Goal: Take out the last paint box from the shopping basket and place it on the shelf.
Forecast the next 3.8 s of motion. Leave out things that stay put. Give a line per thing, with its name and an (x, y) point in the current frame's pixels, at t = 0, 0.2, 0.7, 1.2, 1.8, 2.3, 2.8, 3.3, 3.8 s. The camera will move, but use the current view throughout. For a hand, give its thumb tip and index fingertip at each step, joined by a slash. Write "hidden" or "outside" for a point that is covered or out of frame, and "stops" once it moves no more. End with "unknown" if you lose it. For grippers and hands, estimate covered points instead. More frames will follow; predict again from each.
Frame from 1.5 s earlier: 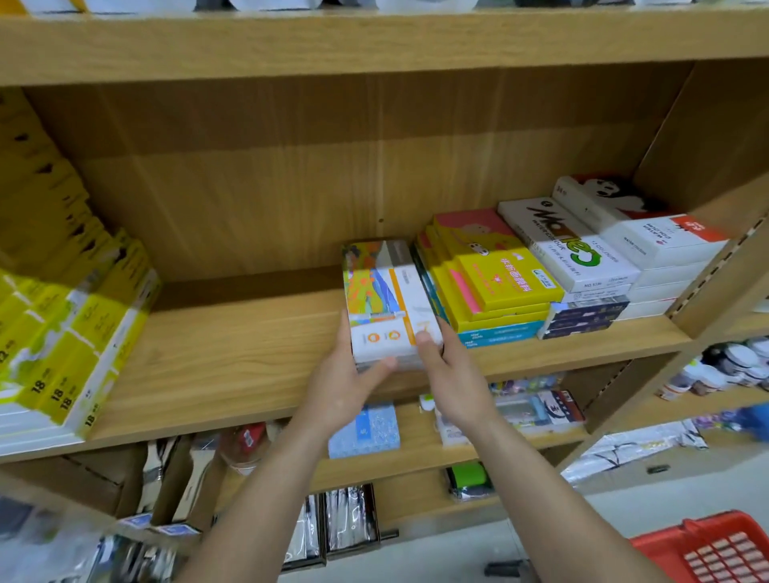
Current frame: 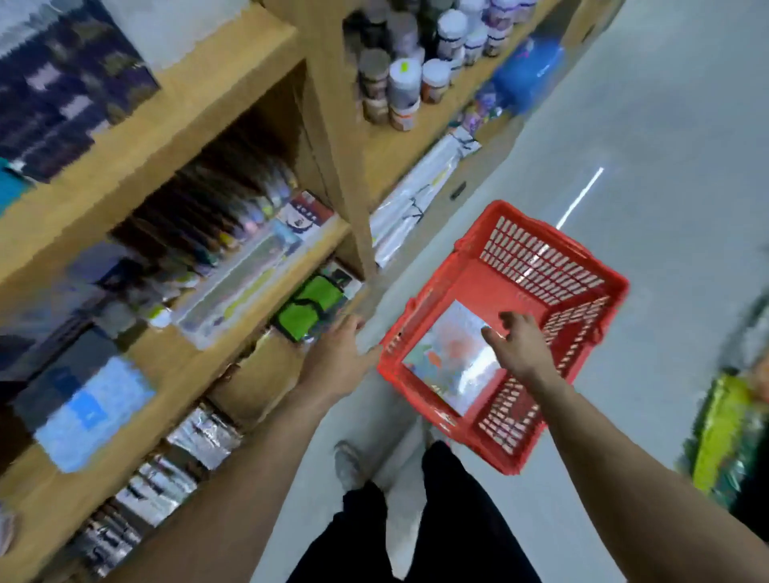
square paint box with pastel abstract cover: (454, 356) (454, 356) (450, 350) (459, 350) (487, 323) (173, 373) hidden outside outside
left hand: (382, 348)/(367, 326) (417, 325)/(405, 307) (417, 307)/(417, 294) (423, 324)/(412, 302) (433, 303)/(420, 283) (102, 331)/(39, 306) unknown
right hand: (485, 333)/(503, 321) (488, 338)/(507, 333) (468, 333)/(489, 337) (483, 349)/(490, 351) (534, 292)/(557, 279) (342, 363)/(340, 336) outside outside outside

